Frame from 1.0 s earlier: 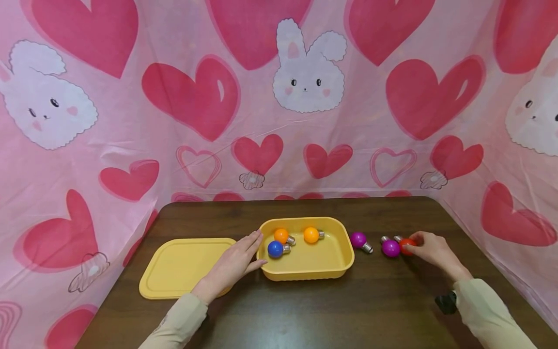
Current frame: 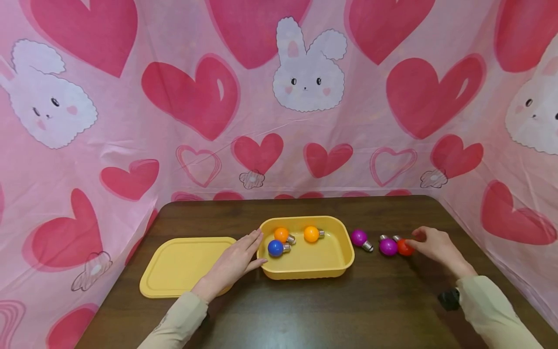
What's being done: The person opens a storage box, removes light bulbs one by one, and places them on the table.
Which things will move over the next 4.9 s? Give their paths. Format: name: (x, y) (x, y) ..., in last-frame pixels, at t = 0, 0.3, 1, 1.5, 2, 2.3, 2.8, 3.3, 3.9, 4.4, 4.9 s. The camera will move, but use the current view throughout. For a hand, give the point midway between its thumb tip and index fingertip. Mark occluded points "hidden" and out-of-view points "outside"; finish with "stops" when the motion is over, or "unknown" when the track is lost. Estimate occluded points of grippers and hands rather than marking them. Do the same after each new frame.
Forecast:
purple light bulb: (360, 239) (360, 239) (360, 239) (359, 238) (358, 237) (358, 237) (365, 227) (402, 223) (413, 235) stops
right hand: (415, 241) (409, 237) (376, 234) (357, 238) (357, 239) (357, 239) (365, 227) (405, 222) (418, 234) stops

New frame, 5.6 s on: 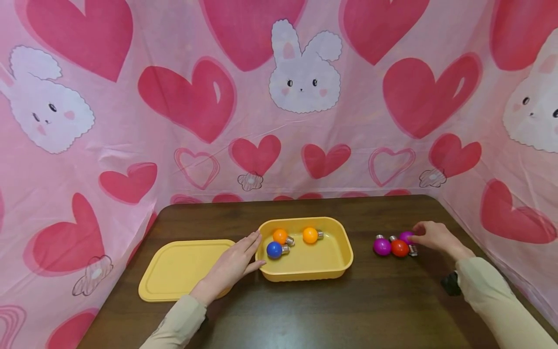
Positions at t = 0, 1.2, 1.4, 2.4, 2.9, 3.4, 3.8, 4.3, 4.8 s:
right hand: (417, 238) (372, 220) (362, 222) (324, 231) (315, 234) (310, 239) (312, 243) (312, 245) (315, 237)

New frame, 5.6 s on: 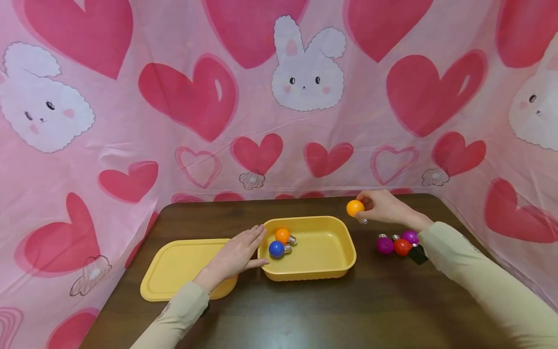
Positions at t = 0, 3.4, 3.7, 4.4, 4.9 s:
yellow-orange light bulb: (356, 209) hidden hidden (429, 242) (429, 242)

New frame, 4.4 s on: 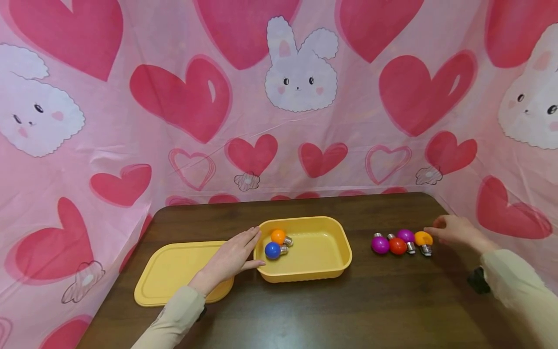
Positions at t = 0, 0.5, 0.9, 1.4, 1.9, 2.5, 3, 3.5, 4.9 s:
right hand: (435, 231) (412, 223) (388, 217) (355, 219) (331, 226) (309, 230) (297, 235) (290, 236) (277, 247)

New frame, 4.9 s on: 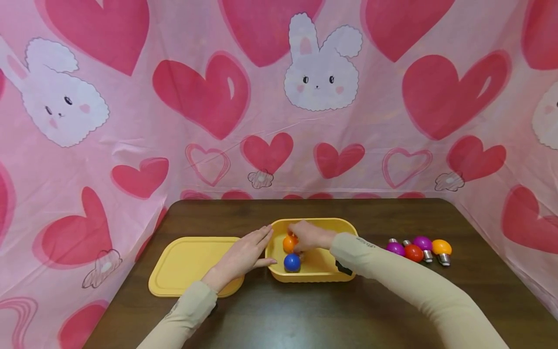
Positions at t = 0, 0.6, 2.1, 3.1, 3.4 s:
orange light bulb: (290, 243) (290, 246) (340, 221) (415, 219) (433, 224)
right hand: (290, 247) (287, 248) (339, 223) (418, 220) (439, 225)

